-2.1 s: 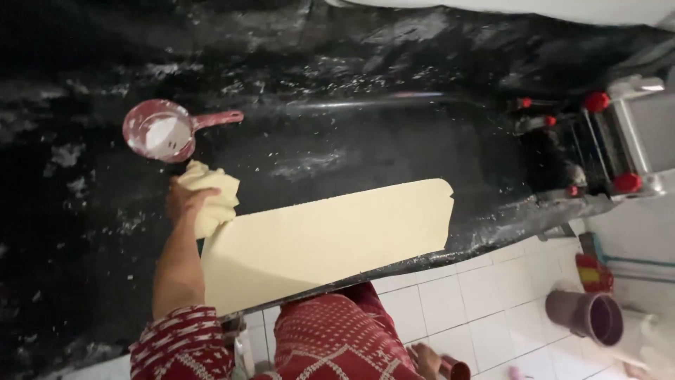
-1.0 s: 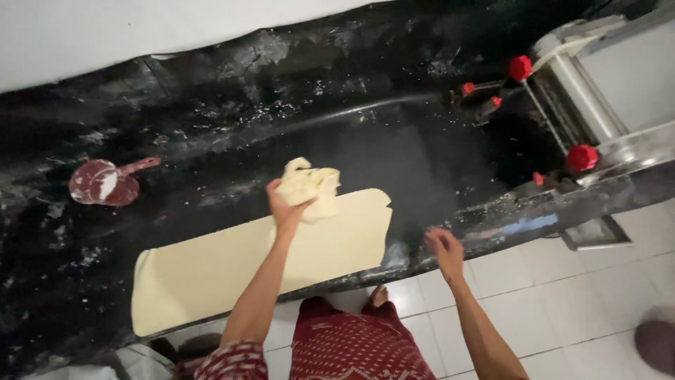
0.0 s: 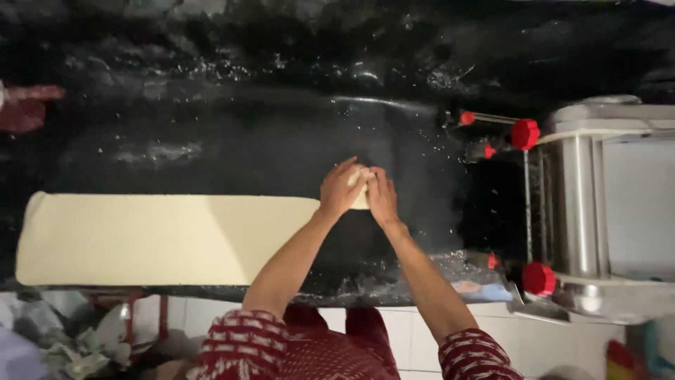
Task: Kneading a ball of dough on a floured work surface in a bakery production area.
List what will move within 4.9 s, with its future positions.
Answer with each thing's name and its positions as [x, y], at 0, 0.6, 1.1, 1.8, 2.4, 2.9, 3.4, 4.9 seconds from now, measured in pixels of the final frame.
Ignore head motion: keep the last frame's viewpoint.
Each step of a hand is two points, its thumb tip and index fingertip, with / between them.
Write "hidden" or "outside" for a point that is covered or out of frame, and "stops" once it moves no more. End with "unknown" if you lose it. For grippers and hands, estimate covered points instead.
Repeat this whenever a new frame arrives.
lump of pale yellow dough: [358, 188] [349, 167] [348, 160] [346, 214] [349, 202] [352, 192] [345, 190] [342, 197]
left hand: [367, 176]/[364, 167] [345, 145]/[341, 146] [339, 130]/[340, 134] [343, 193]/[330, 193] [343, 184]/[339, 186] [333, 160]/[336, 177] [347, 210]/[333, 175] [338, 166]/[326, 170]
right hand: [370, 172]/[368, 167] [358, 141]/[355, 140] [361, 123]/[359, 132] [357, 198]/[361, 193] [357, 180]/[358, 189] [353, 161]/[355, 167] [350, 203]/[358, 185] [345, 201]/[350, 187]

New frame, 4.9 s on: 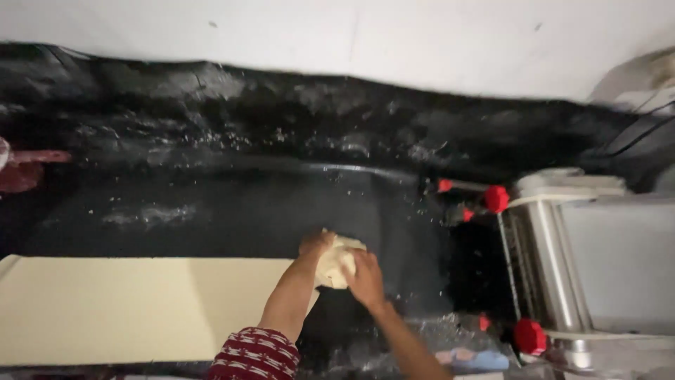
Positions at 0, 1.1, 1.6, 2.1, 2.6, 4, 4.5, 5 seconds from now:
lump of pale yellow dough: [339, 262] [339, 236] [339, 237] [337, 269] [333, 262] [343, 264] stops
left hand: [334, 231]/[321, 234] [342, 194]/[338, 207] [330, 208]/[329, 215] [326, 240]/[324, 242] [322, 243]/[321, 242] [335, 243]/[325, 245] stops
right hand: [342, 265]/[347, 251] [359, 211]/[357, 213] [349, 207]/[349, 210] [339, 250]/[342, 253] [338, 248]/[336, 244] [350, 256]/[353, 249] [348, 242]/[360, 231] [356, 230]/[359, 238]

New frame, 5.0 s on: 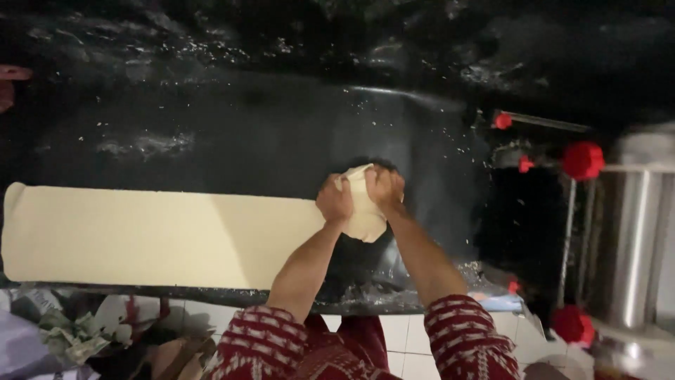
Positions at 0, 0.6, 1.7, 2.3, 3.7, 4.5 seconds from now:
lump of pale yellow dough: [362, 203] [360, 217] [346, 172] [361, 191] [355, 169] [356, 197]
left hand: [344, 178]/[341, 178] [361, 211]/[350, 196] [327, 133]/[328, 149] [340, 157]/[348, 162] [336, 122]/[337, 138] [328, 169]/[339, 162]
right hand: [375, 167]/[378, 176] [359, 219]/[363, 212] [353, 131]/[357, 144] [365, 199]/[367, 164] [353, 173]/[348, 154] [354, 193]/[370, 169]

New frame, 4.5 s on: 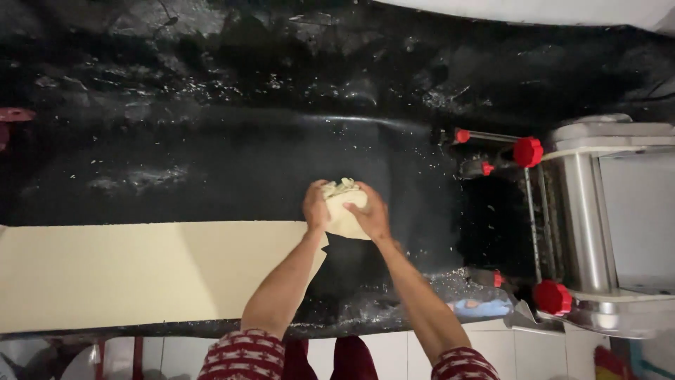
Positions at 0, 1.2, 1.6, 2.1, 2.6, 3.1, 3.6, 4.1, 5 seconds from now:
lump of pale yellow dough: [346, 209] [350, 202] [352, 202] [351, 201] [345, 194] [346, 194] [349, 194] [347, 239] [344, 239]
left hand: [317, 186]/[326, 180] [340, 179]/[338, 190] [339, 174]/[337, 189] [332, 175]/[333, 186] [325, 176]/[333, 177] [329, 179]/[334, 184] [332, 172]/[332, 183] [354, 231]/[333, 215] [333, 216]/[329, 219]
right hand: [344, 203]/[357, 180] [350, 177]/[353, 171] [353, 170]/[354, 168] [357, 174]/[363, 169] [344, 184]/[358, 171] [337, 177]/[352, 173] [354, 164]/[358, 173] [351, 244]/[360, 242] [353, 217]/[353, 217]

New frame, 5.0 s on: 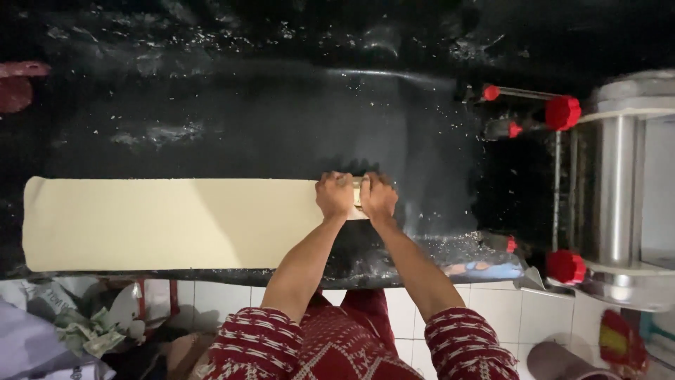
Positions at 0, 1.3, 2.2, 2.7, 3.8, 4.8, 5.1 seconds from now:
lump of pale yellow dough: [356, 198] [356, 191] [357, 164] [351, 171] [343, 186] [352, 175] [358, 181]
left hand: [346, 176]/[342, 178] [351, 187]/[334, 164] [346, 143]/[346, 149] [322, 150]/[332, 149] [332, 155]/[338, 163] [332, 141]/[337, 154] [335, 155]/[341, 165]
right hand: [366, 177]/[367, 177] [366, 187]/[379, 166] [356, 139]/[365, 144] [349, 151]/[357, 144] [330, 159]/[336, 160] [349, 130]/[350, 139] [351, 162]/[352, 165]

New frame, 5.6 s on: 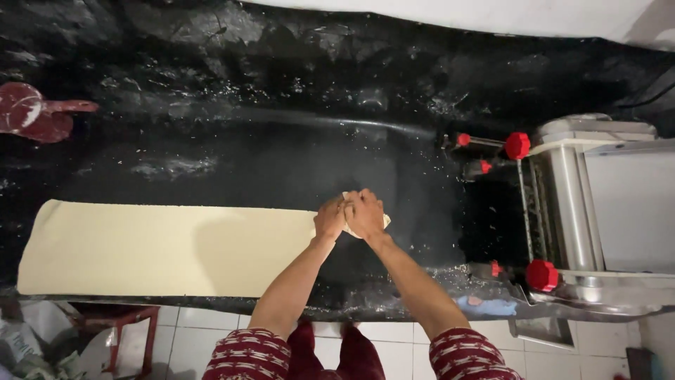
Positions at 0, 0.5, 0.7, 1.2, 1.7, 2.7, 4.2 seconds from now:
left hand: [345, 201]/[344, 195] [345, 205]/[345, 198] [344, 198]/[347, 201] [343, 191]/[343, 200] [340, 186]/[342, 196] [352, 190]/[354, 183] [354, 190]/[358, 190]
right hand: [348, 206]/[349, 200] [345, 198]/[347, 199] [350, 193]/[352, 197] [355, 176]/[356, 188] [358, 160]/[359, 171] [360, 189]/[369, 179] [376, 190]/[375, 193]

